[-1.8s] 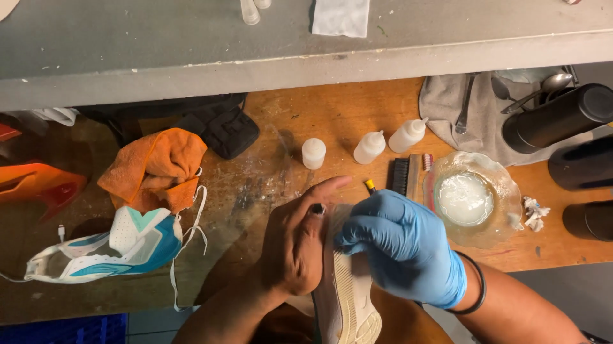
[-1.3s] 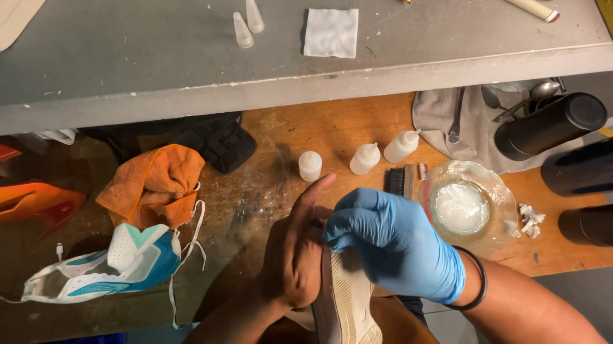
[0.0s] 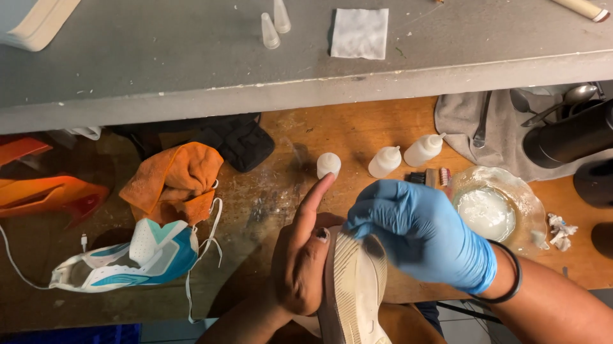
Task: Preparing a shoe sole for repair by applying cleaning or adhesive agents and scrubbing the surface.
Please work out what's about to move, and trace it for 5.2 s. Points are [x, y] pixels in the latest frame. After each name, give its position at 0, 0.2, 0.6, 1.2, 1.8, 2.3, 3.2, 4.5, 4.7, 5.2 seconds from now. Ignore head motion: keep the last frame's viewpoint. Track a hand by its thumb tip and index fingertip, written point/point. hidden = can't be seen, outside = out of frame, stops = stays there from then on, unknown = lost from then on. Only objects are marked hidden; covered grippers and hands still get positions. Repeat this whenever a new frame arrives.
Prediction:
white and teal sneaker: [352, 291] [355, 305] [349, 296] [350, 300] [332, 304] [333, 320] [322, 308] [321, 320] [320, 311] [309, 296]
left hand: [316, 237]/[327, 179] [324, 236]/[327, 178] [316, 226]/[323, 175] [317, 220]/[330, 176] [292, 236]/[328, 188] [308, 246]/[333, 220] [290, 241]/[306, 215] [302, 256]/[317, 227] [302, 254]/[319, 225] [286, 240]/[304, 214]
right hand: [362, 220]/[348, 231] [349, 245]/[340, 250] [346, 241]/[339, 239] [350, 273]/[340, 265] [406, 214]/[401, 217] [331, 238]/[327, 237] [388, 274]/[380, 276] [333, 282]/[323, 273] [335, 271]/[325, 267] [331, 306]/[320, 296]

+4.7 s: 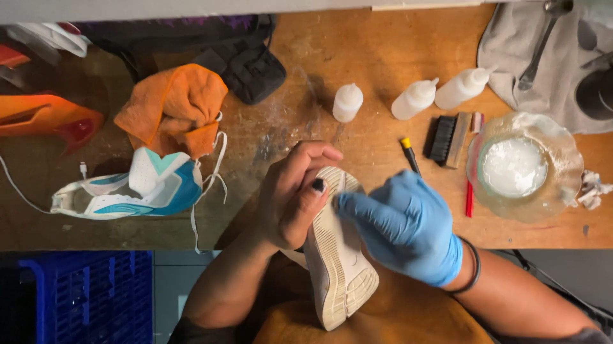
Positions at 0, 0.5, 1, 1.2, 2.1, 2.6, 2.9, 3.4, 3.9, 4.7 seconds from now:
white and teal sneaker: [336, 250] [324, 238] [351, 255] [353, 252] [337, 245] [325, 240] [313, 239] [314, 256] [291, 235] [287, 198]
small cotton wad: hidden hidden [379, 160] hidden hidden hidden hidden [396, 224] [378, 200] [386, 181]
left hand: [321, 190]/[339, 161] [301, 175]/[321, 149] [346, 215]/[356, 157] [349, 208]/[362, 158] [317, 186]/[346, 171] [298, 170]/[327, 156] [274, 165]/[298, 147] [288, 206]/[282, 160] [247, 190]/[261, 147] [262, 131]/[267, 124]
right hand: [350, 212]/[341, 207] [342, 247]/[333, 237] [394, 153]/[381, 162] [402, 192]/[372, 198] [378, 221]/[366, 216] [348, 261]/[342, 256] [361, 259]/[358, 266] [401, 223]/[399, 220] [381, 209]/[373, 190] [389, 182]/[376, 175]

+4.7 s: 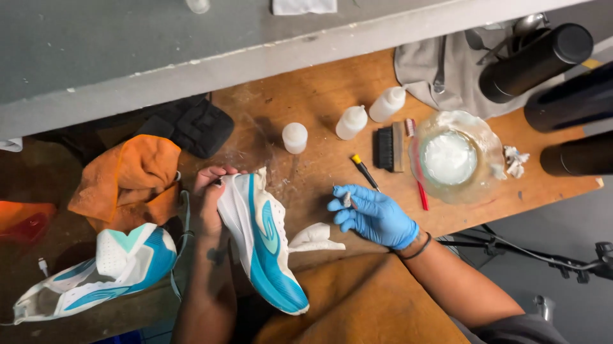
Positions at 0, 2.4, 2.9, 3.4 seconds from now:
white and teal sneaker: [261, 239] [276, 229] stops
small cotton wad: [347, 199] [345, 212] stops
right hand: [350, 200]/[337, 196] [343, 210]/[336, 208] [343, 212]/[334, 213] [344, 215]/[335, 213]

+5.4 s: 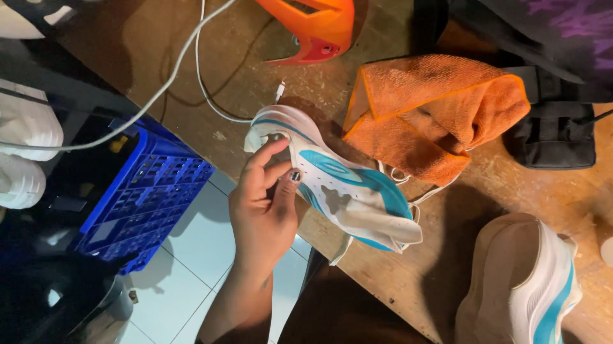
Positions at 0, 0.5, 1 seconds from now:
white and teal sneaker with loose lace: [330, 180] [334, 186] [410, 269]
left hand: [292, 173]/[285, 144] [303, 187]/[301, 162] [392, 286]/[395, 258]

